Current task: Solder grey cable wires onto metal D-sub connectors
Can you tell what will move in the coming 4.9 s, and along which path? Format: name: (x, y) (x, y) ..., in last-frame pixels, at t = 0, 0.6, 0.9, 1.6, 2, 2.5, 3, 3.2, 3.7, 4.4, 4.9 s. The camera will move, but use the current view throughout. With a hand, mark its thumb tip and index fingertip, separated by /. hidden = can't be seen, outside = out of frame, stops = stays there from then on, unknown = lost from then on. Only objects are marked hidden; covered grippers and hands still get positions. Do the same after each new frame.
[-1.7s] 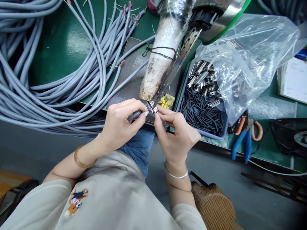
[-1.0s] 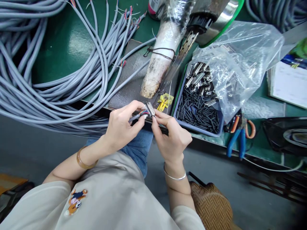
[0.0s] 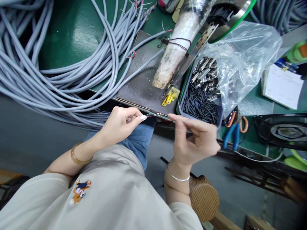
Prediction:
grey cable with coloured wires: (136, 118) (126, 121) hidden hidden hidden hidden hidden hidden hidden hidden hidden
metal D-sub connector: (161, 116) (137, 126) hidden hidden hidden hidden hidden hidden hidden hidden hidden
grey cable with coloured wires: (153, 58) (153, 58) (147, 57) (151, 122) (152, 117) (150, 116) (147, 115) (148, 116) (148, 117) (148, 119) (150, 116)
thin silver metal rod: (179, 107) (203, 110) (205, 112) (174, 105) (180, 97) (183, 94) (175, 96) (174, 97) (180, 97) (176, 93) (177, 92)
left hand: (146, 117)/(140, 126) (140, 119)/(138, 122) (136, 75)/(137, 74) (138, 125)/(140, 121) (163, 120)/(163, 118) (162, 117)/(161, 119) (156, 116)/(157, 117) (155, 117)/(158, 118) (155, 116)/(156, 118) (154, 117)/(155, 120) (160, 120)/(152, 116)
right hand: (173, 120)/(179, 118) (214, 137)/(202, 139) (203, 160)/(186, 141) (173, 119)/(170, 121) (187, 117)/(179, 116) (185, 119)/(180, 118) (164, 118)/(161, 119) (163, 117)/(162, 119) (164, 119)/(162, 121) (162, 115)/(160, 119) (161, 115)/(161, 119)

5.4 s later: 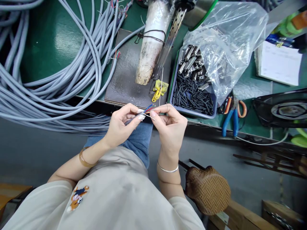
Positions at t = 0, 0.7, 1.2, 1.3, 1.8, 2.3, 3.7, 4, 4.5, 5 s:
thin silver metal rod: (161, 88) (164, 87) (162, 88) (162, 88) (162, 87) (161, 88) (159, 95) (159, 94) (163, 98) (165, 99)
left hand: (146, 117)/(141, 116) (141, 118)/(147, 117) (140, 118)/(148, 118) (141, 119)/(148, 119) (144, 118)/(144, 117) (144, 118)/(143, 118) (146, 118)/(144, 118) (149, 119)/(147, 114) (149, 120)/(145, 118) (144, 122)/(141, 120)
right hand: (150, 112)/(151, 115) (152, 114)/(152, 118) (150, 117)/(148, 117) (150, 118)/(148, 117) (149, 114)/(149, 118) (152, 113)/(151, 117) (152, 117)/(151, 118) (152, 116)/(151, 117) (150, 125)/(147, 121) (145, 127)/(143, 122)

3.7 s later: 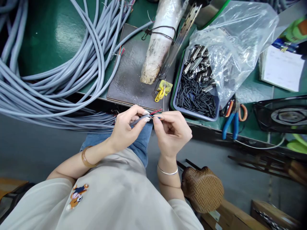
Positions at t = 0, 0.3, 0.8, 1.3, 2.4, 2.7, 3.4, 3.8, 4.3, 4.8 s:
thin silver metal rod: (164, 95) (164, 94) (168, 99) (170, 99) (169, 102) (168, 104) (159, 98) (160, 97) (167, 103) (170, 107)
left hand: (148, 118)/(147, 118) (152, 119)/(150, 114) (152, 121)/(148, 118) (147, 122)/(144, 120) (149, 121)/(150, 120) (146, 123)/(149, 122) (154, 124)/(149, 125) (159, 126)/(147, 126) (151, 125)/(141, 123) (153, 129)/(141, 126)
right hand: (155, 117)/(154, 118) (155, 116)/(154, 117) (152, 125)/(150, 122) (147, 127)/(145, 123) (148, 128)/(146, 125) (146, 131)/(143, 127) (152, 120)/(152, 122) (154, 119)/(153, 125) (153, 124)/(152, 122) (152, 127)/(148, 125)

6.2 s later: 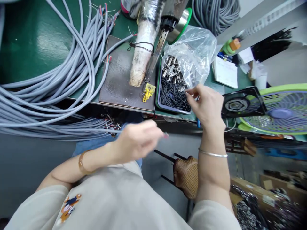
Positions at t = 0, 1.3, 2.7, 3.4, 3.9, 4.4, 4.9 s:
grey cable with coloured wires: (149, 134) (124, 111) (117, 126) (128, 112) (131, 105) (131, 101) (131, 100)
metal D-sub connector: hidden (179, 103) (137, 116) (151, 108) (144, 102) (146, 97) (147, 96)
thin silver metal rod: hidden (163, 86) (150, 103) (156, 90) (151, 89) stops
left hand: (160, 144)/(163, 151) (136, 107)/(128, 108) (122, 128)/(118, 130) (141, 111)/(131, 112) (142, 105)/(135, 106) (142, 101)/(135, 103) (142, 100)/(136, 102)
right hand: (187, 97)/(189, 99) (178, 102)/(186, 107) (140, 127)/(137, 128) (153, 114)/(156, 113) (149, 108)/(151, 111) (151, 104)/(152, 107) (149, 105)/(150, 106)

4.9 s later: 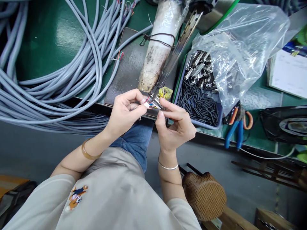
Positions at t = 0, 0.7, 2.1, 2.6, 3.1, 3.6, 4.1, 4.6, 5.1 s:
grey cable with coloured wires: (137, 105) (136, 110) (135, 108) (136, 109) (135, 111) (135, 112) (135, 111) stops
left hand: (149, 107)/(142, 109) (149, 113)/(140, 113) (147, 108)/(141, 110) (147, 110)/(142, 111) (146, 112)/(142, 112) (149, 113)/(143, 112) (148, 113)/(142, 112) (146, 110)/(140, 111) (145, 109)/(143, 111)

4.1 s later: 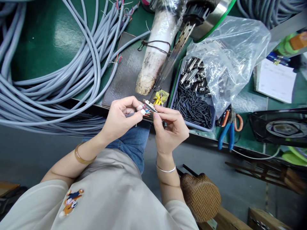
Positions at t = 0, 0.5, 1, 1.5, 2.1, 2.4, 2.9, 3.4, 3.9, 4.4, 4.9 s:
left hand: (145, 115)/(139, 114) (144, 112)/(138, 113) (143, 111)/(141, 113) (143, 109)/(140, 112) (142, 111)/(139, 114) (144, 112)/(142, 115) (143, 109)/(140, 113) (143, 108)/(139, 111) (143, 109)/(141, 112) (144, 108)/(141, 112) (144, 115)/(140, 112)
right hand: (154, 114)/(154, 116) (152, 115)/(153, 116) (151, 115)/(152, 115) (150, 112)/(152, 115) (149, 115)/(151, 120) (153, 114)/(155, 118) (150, 113)/(151, 116) (151, 112)/(154, 118) (149, 110)/(152, 114) (150, 112)/(152, 117) (151, 116)/(152, 121)

